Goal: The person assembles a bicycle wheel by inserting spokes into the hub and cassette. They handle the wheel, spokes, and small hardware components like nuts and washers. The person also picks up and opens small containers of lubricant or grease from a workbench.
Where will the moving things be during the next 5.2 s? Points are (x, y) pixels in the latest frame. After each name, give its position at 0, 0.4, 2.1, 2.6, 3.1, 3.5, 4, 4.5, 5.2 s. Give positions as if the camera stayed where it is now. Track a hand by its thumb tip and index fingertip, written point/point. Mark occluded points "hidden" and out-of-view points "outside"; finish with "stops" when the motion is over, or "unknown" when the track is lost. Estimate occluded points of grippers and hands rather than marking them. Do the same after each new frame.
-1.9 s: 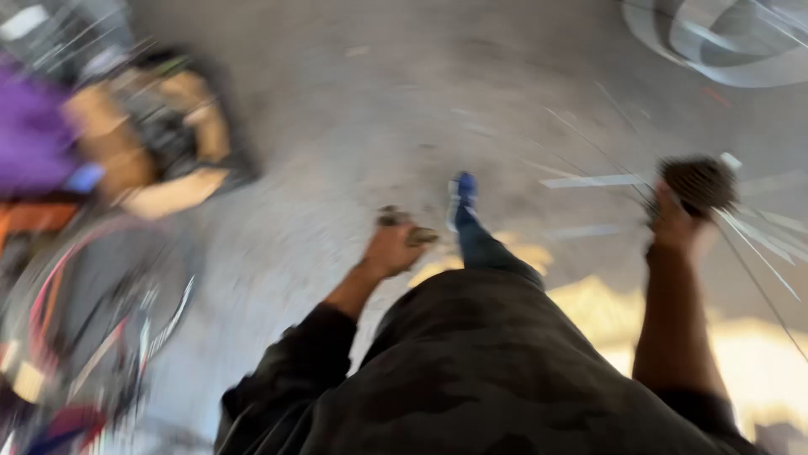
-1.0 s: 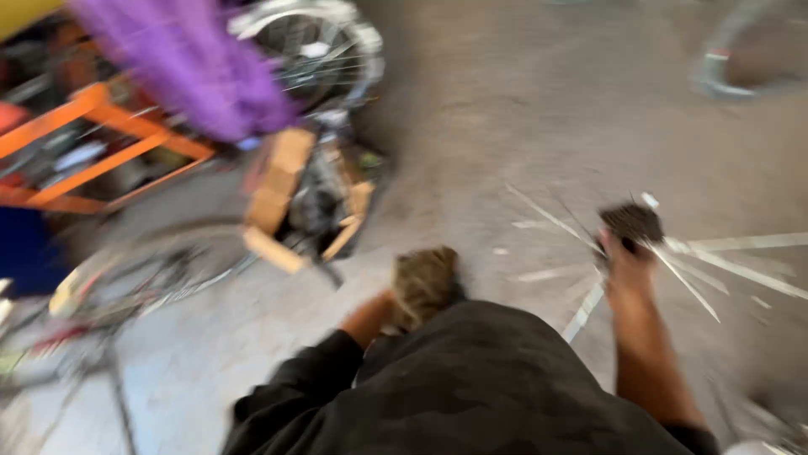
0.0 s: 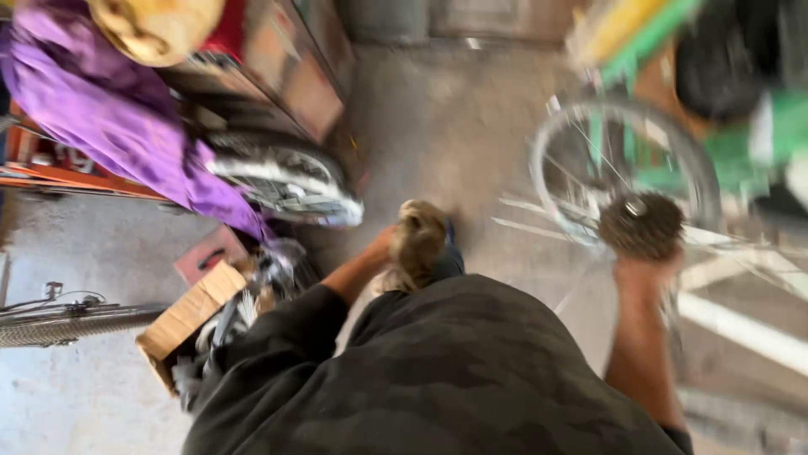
wheel hub with cassette and spokes: (641, 227) (670, 15) outside outside outside outside outside outside outside
dirty beige rag: (417, 244) (496, 58) outside outside stops
left hand: (431, 212)/(436, 191) outside outside outside outside outside outside outside outside
right hand: (628, 240)/(666, 237) (671, 14)/outside outside outside outside outside outside outside outside

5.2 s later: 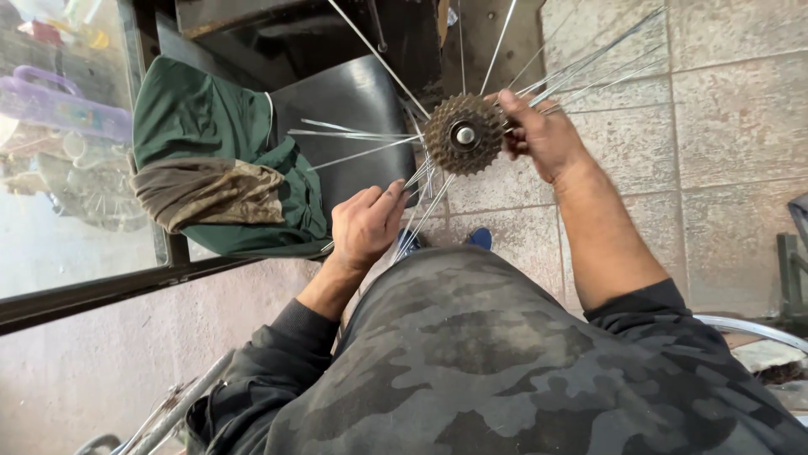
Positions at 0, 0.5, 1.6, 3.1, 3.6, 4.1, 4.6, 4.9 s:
wheel hub with cassette and spokes: (463, 134) (398, 125) (339, 172) (279, 219) (321, 219) (334, 206) (401, 219) (436, 212)
left hand: (405, 193)/(404, 182) (368, 197)/(364, 176) (317, 149)/(306, 142) (225, 162)/(239, 159) (244, 188)/(269, 189) (274, 159)/(285, 148) (351, 171)/(364, 165) (408, 192)/(412, 167)
right hand: (505, 93)/(497, 103) (441, 59)/(427, 84) (355, 76)/(333, 124) (314, 119)/(301, 169) (368, 180)/(355, 170) (369, 158)/(375, 155) (436, 185)/(430, 168) (468, 183)/(455, 179)

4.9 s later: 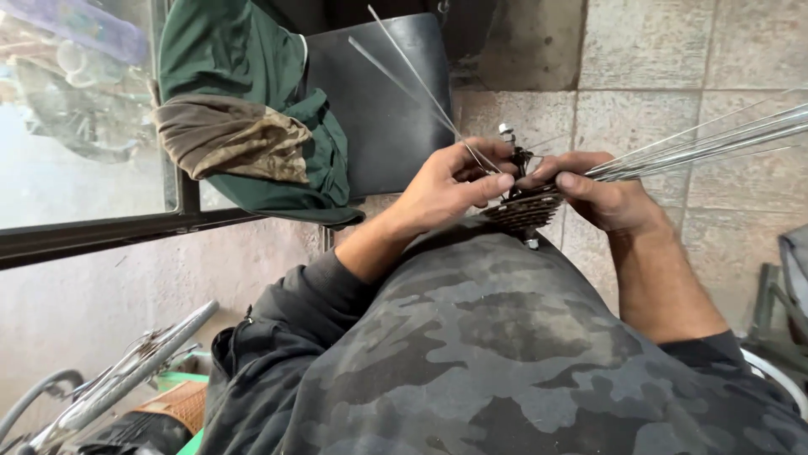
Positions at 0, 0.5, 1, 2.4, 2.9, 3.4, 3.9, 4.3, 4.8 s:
wheel hub with cassette and spokes: (524, 206) (566, 210) (568, 203) (502, 213) (441, 211) (381, 201) (395, 194) (421, 190) (478, 184)
left hand: (508, 182)/(509, 153) (523, 165)/(526, 165) (532, 125)/(542, 138) (575, 155)/(560, 113) (462, 146)/(468, 146) (336, 56)/(365, 71) (373, 131)/(384, 110) (362, 132)/(378, 134) (463, 165)/(463, 156)
right hand: (562, 180)/(544, 173) (610, 201)/(598, 180) (610, 192)/(600, 172) (488, 198)/(480, 173) (445, 183)/(442, 167) (383, 177)/(371, 166) (393, 164)/(387, 162) (439, 164)/(427, 148) (504, 145)/(511, 140)

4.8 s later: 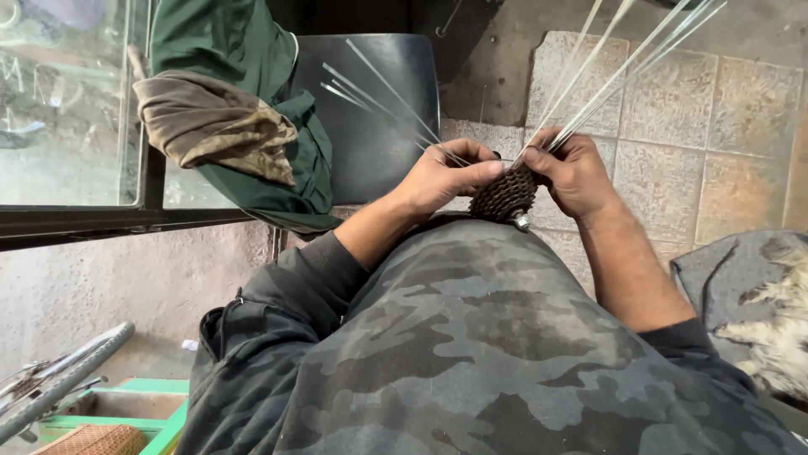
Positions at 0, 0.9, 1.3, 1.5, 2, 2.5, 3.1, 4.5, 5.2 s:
wheel hub with cassette and spokes: (504, 192) (577, 253) (590, 257) (588, 255) (607, 254) (614, 249) (605, 243) (511, 218) (496, 216)
left hand: (503, 171)/(494, 164) (580, 218)/(578, 204) (600, 229)/(578, 205) (607, 231)/(574, 202) (634, 149)/(614, 119) (679, 128)/(680, 124) (660, 130)/(659, 122) (474, 81)/(481, 84) (445, 73)/(450, 78)
right hand: (526, 158)/(530, 154) (576, 204)/(581, 157) (596, 200)/(592, 173) (623, 144)/(588, 154) (611, 159)/(585, 178) (602, 173)/(564, 180) (594, 167)/(551, 192) (479, 116)/(472, 172) (456, 138)/(456, 166)

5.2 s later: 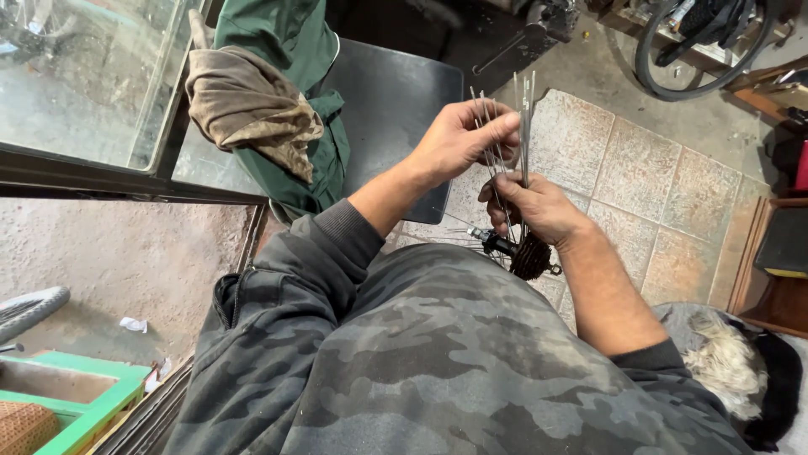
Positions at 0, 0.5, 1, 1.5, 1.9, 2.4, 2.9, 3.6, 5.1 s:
wheel hub with cassette and spokes: (528, 255) (571, 268) (600, 262) (583, 242) (572, 231) (580, 197) (579, 199) (580, 201) (580, 206)
left hand: (518, 116)/(515, 120) (503, 118)/(503, 132) (476, 146)/(471, 149) outside outside outside outside outside outside
right hand: (501, 174)/(493, 200) (574, 176)/(553, 199) (636, 173)/(606, 195) (632, 168)/(606, 182) (630, 166)/(604, 174) (629, 122)/(601, 140) (635, 126)/(605, 144) (640, 127)/(608, 146) (649, 137)/(615, 152)

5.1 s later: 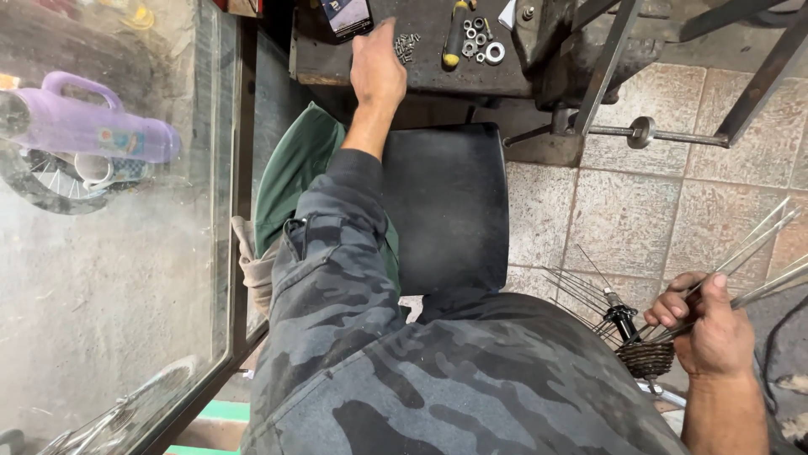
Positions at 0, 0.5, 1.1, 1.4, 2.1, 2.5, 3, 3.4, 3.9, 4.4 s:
wheel hub with cassette and spokes: (643, 354) (641, 350) (636, 342) (635, 339) (636, 333) (633, 330) (633, 336) stops
bunch of small metal spoke nipples: (407, 47) (411, 41) (394, 39) (395, 33) (401, 49) (395, 40) (408, 47) (405, 54) (412, 54) (402, 52)
left hand: (387, 53)/(391, 21) (409, 59)/(406, 38) (394, 42)/(393, 28) (386, 36)/(387, 26) (327, 40)/(402, 15) (310, 37)/(392, 7) (402, 52)/(416, 16) (401, 63)/(413, 22) (355, 42)/(411, 16) (332, 45)/(398, 15)
right hand: (726, 272)/(682, 284) (719, 267)/(679, 282) (711, 258)/(673, 277) (707, 252)/(671, 271) (707, 245)/(669, 265) (703, 242)/(667, 265) (704, 248)/(667, 269) stops

